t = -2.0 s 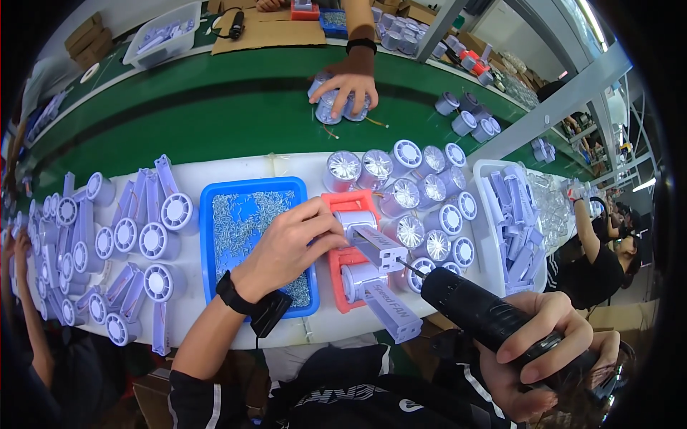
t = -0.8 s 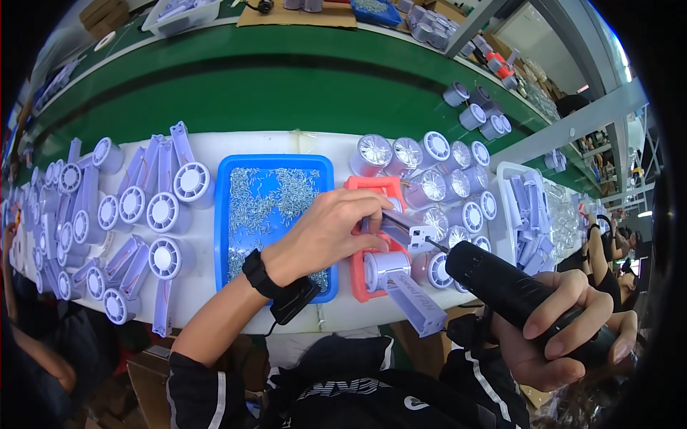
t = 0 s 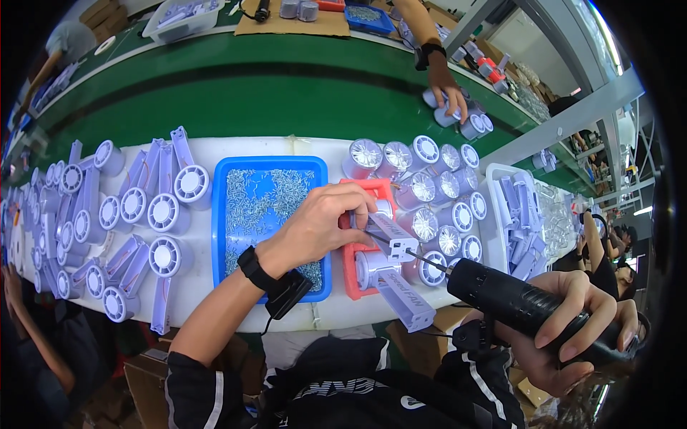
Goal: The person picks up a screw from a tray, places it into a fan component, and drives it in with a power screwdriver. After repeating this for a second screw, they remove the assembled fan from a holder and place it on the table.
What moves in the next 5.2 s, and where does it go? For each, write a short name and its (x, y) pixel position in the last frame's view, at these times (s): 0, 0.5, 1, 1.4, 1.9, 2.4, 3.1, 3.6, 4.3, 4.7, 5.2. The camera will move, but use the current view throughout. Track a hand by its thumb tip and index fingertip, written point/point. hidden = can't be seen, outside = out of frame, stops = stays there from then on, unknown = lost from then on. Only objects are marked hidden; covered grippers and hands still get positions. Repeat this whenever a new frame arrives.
black power screwdriver: (523, 307) (521, 304) (521, 303) (521, 307) (512, 317) (499, 319) (498, 317) (497, 319) (495, 328) (543, 348) (566, 354)
right hand: (586, 374)/(625, 333) (584, 365)/(623, 325) (585, 364)/(621, 327) (581, 368)/(618, 331) (566, 385)/(607, 349) (520, 395)/(588, 368) (526, 411)/(598, 388) (520, 410)/(597, 387) (497, 403)/(545, 378) (558, 390)/(596, 365) (590, 400)/(606, 385)

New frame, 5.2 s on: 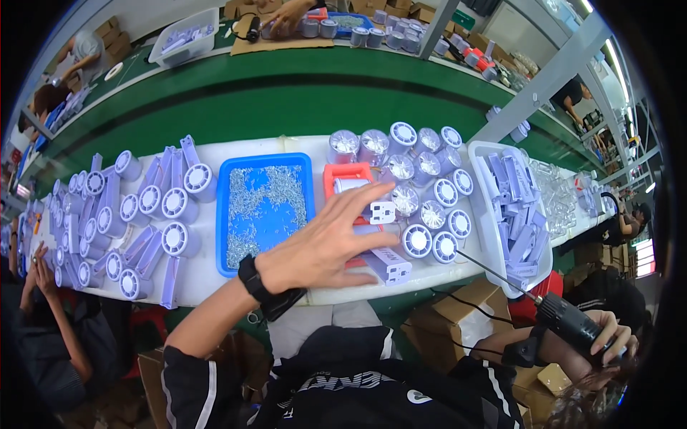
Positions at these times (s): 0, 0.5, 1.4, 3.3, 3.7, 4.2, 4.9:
black power screwdriver: (574, 325) (569, 312) (567, 326) (461, 268) (456, 285) (455, 283) (461, 276)
lavender fan with handle: (365, 199) (367, 161) (247, 99) (137, 117) stops
lavender fan with handle: (382, 257) (373, 200) (211, 98) (144, 123) stops
left hand: (370, 273)/(389, 245) (384, 217)/(383, 193) (244, 111)/(247, 92) (481, 122)/(492, 113) (480, 136)/(485, 134) (482, 129)/(487, 123) (470, 139)/(479, 130)
right hand: (608, 374)/(625, 357) (606, 344)/(623, 328) (592, 333)/(615, 331) (440, 269)/(470, 249) (430, 283)/(461, 265) (429, 283)/(462, 265) (436, 277)/(468, 261)

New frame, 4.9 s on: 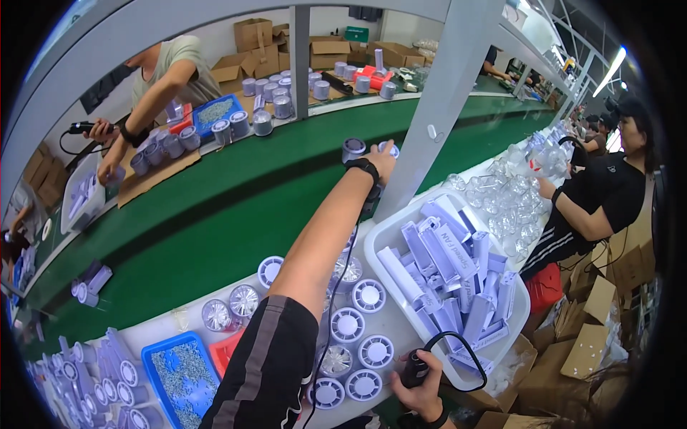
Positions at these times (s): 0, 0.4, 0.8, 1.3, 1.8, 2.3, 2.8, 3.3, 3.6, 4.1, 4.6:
black power screwdriver: (414, 369) (414, 364) (408, 361) (434, 398) (297, 400) (282, 392) (278, 393) (298, 412) (296, 410) (298, 400) (357, 382)
lavender cylindrical fan head: (389, 151) (382, 155) (303, 127) (275, 401) (248, 374) (245, 383) (240, 392) (252, 399) (254, 404) (260, 396) (273, 381)
lavender cylindrical fan head: hidden hidden (293, 169) (253, 410) (255, 406) (263, 411) (200, 391) (238, 355) (239, 357) (238, 367) (238, 367)
left hand: (388, 185)/(396, 167) (381, 186)/(386, 169) (300, 191)/(314, 156) (267, 420)/(276, 410) (269, 414)/(256, 387) (274, 420)/(253, 396) (212, 398)/(193, 390) (239, 368)/(230, 349) (243, 369)/(237, 344) (237, 367)/(225, 344) (273, 385)/(258, 361)
right hand: (387, 376)/(416, 353) (388, 372)/(416, 347) (386, 368)/(412, 343) (397, 414)/(427, 377) (287, 417)/(273, 375) (273, 407)/(252, 364) (271, 411)/(251, 367) (290, 428)/(272, 391) (287, 426)/(269, 391) (295, 409)/(275, 382) (339, 396)/(341, 360)

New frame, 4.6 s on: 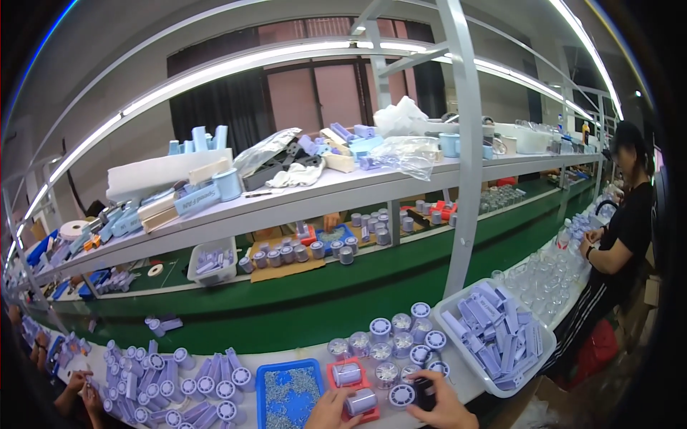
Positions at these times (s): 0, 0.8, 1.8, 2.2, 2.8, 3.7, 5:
black power screwdriver: (424, 394) (534, 356) (537, 366) (521, 355) (522, 348) (514, 338) (515, 340)
clear plastic bag: (408, 156) (408, 156) (408, 156) (408, 156) (408, 156) (393, 118) (349, 117)
left hand: (356, 413)/(353, 387) (372, 416)/(368, 392) (365, 426)/(365, 408) (356, 417)/(360, 393) (356, 415)/(355, 390) (382, 139)/(380, 117) (323, 128)/(332, 111)
right hand: (409, 408)/(416, 374) (519, 348)/(551, 331) (536, 355)/(581, 342) (511, 351)/(552, 334) (511, 342)/(551, 321) (494, 336)/(532, 309) (502, 337)/(538, 311)

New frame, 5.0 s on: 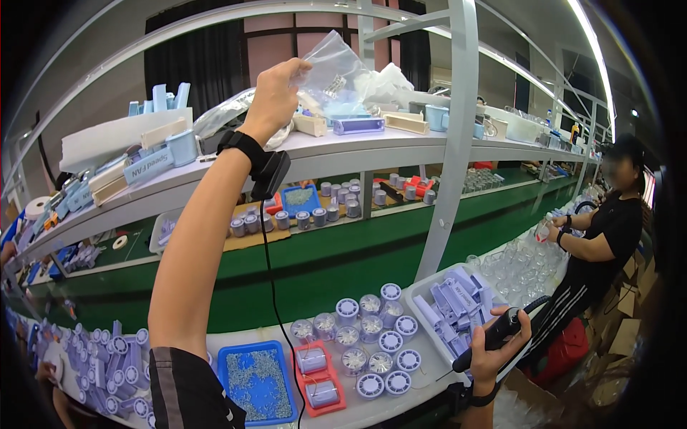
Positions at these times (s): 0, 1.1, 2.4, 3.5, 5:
black power screwdriver: (494, 335) (487, 336) (481, 343) (462, 324) (520, 380)
clear plastic bag: (328, 73) hidden hidden (329, 107) (329, 107)
left hand: (297, 83)/(310, 65) (275, 93)/(275, 75) (253, 402)/(245, 378) (271, 413)/(268, 393) (286, 417)/(270, 392)
right hand: (480, 330)/(521, 308) (502, 341)/(555, 323) (517, 313)/(529, 296) (436, 324)/(469, 302) (491, 364)/(505, 364)

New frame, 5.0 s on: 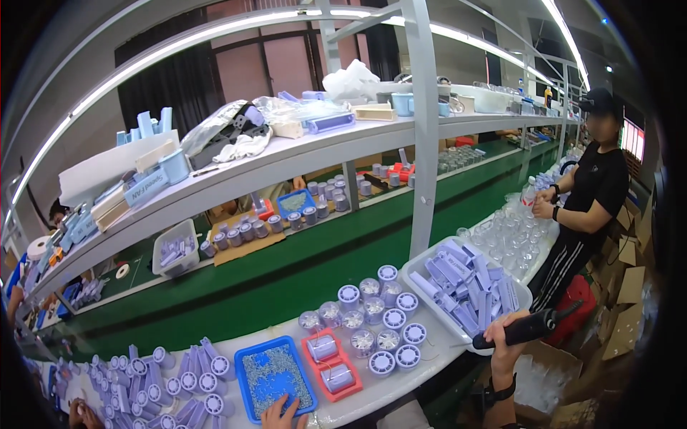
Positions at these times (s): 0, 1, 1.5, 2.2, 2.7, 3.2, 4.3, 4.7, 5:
black power screwdriver: (521, 330) (451, 350) (446, 361) (444, 355) (433, 330) (426, 336) stops
lavender fan handle: hidden hidden hidden hidden hidden hidden (362, 339) (372, 349) (365, 367)
left hand: (309, 410)/(288, 386) (329, 397)/(319, 374) (327, 392)/(308, 378) (456, 397)/(466, 375) (448, 375)/(464, 351) (409, 414)/(417, 396) (343, 382)/(344, 374) (347, 381)/(339, 367) (349, 386)/(331, 361)
right hand: (492, 323)/(505, 320) (440, 365)/(457, 347) (430, 372)/(441, 353) (436, 359)/(442, 336) (489, 402)/(480, 387) (484, 262)/(463, 244) (355, 367)/(353, 344) (368, 375)/(359, 353) (362, 378)/(350, 361)

